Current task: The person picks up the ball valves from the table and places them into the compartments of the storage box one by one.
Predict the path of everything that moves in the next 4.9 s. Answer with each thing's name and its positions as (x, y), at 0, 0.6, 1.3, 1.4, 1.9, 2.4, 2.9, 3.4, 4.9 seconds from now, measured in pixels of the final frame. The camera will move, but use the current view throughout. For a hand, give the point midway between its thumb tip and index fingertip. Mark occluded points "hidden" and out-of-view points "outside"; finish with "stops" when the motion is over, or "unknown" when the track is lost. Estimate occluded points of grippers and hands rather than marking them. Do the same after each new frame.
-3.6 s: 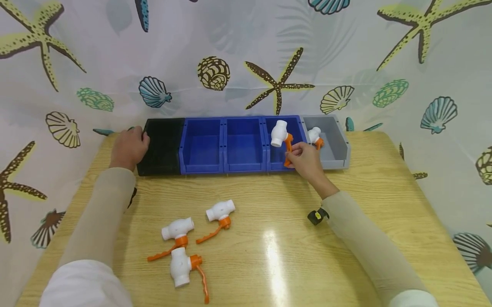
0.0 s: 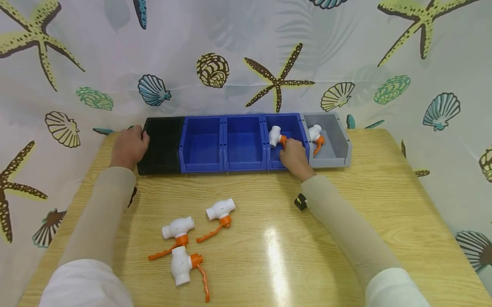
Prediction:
right hand: (284, 152) (283, 152) (283, 153) (284, 153) (276, 167) (257, 211) (231, 253) (212, 268) (212, 263)

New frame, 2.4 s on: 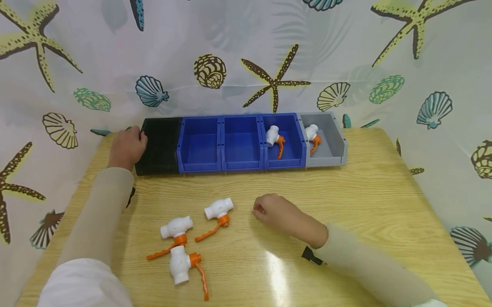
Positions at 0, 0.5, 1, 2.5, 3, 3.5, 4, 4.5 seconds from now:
white ball valve with orange handle: (183, 264) (183, 264) (183, 264) (186, 266) (185, 266) (184, 266) (188, 251) (203, 220)
right hand: (255, 210) (229, 251) (211, 267) (211, 262) (209, 262) (209, 262) (214, 250) (223, 224)

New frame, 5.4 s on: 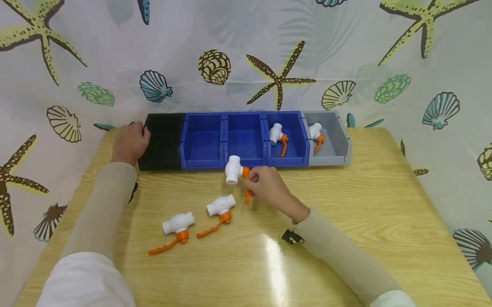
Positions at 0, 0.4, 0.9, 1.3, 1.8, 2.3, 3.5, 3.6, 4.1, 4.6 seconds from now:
white ball valve with orange handle: (237, 171) (242, 158) (243, 142) (243, 137) (240, 131) (240, 133) stops
right hand: (250, 182) (255, 170) (255, 156) (255, 151) (250, 144) (248, 145) (246, 144) (246, 144) (246, 144) (244, 148)

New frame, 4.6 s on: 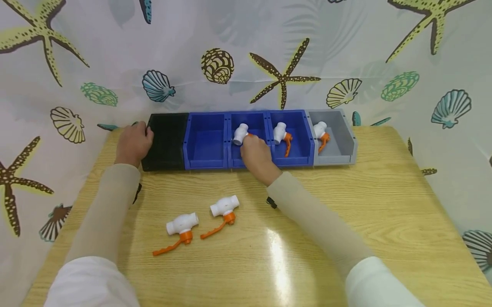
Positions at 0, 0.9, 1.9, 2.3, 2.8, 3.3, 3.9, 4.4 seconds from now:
right hand: (247, 148) (278, 171) (351, 152) (350, 142) (347, 132) (344, 126) stops

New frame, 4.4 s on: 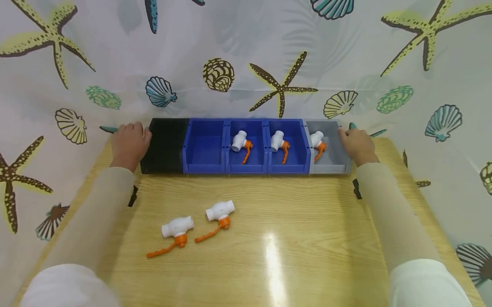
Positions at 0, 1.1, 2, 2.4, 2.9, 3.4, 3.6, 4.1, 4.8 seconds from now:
white ball valve with orange handle: (221, 215) (221, 215) (220, 214) (221, 214) (223, 214) (221, 202) (212, 190) (201, 165) (206, 142)
left hand: (149, 134) (215, 227) (216, 230) (216, 229) (215, 225) (213, 219) (206, 209) (198, 186) (206, 159)

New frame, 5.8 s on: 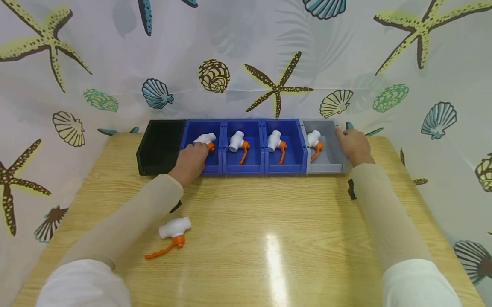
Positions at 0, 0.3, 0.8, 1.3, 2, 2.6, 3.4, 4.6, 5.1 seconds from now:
left hand: (207, 155) (207, 155) (207, 155) (208, 153) (206, 158) (200, 154) (173, 222) (177, 245) (177, 243)

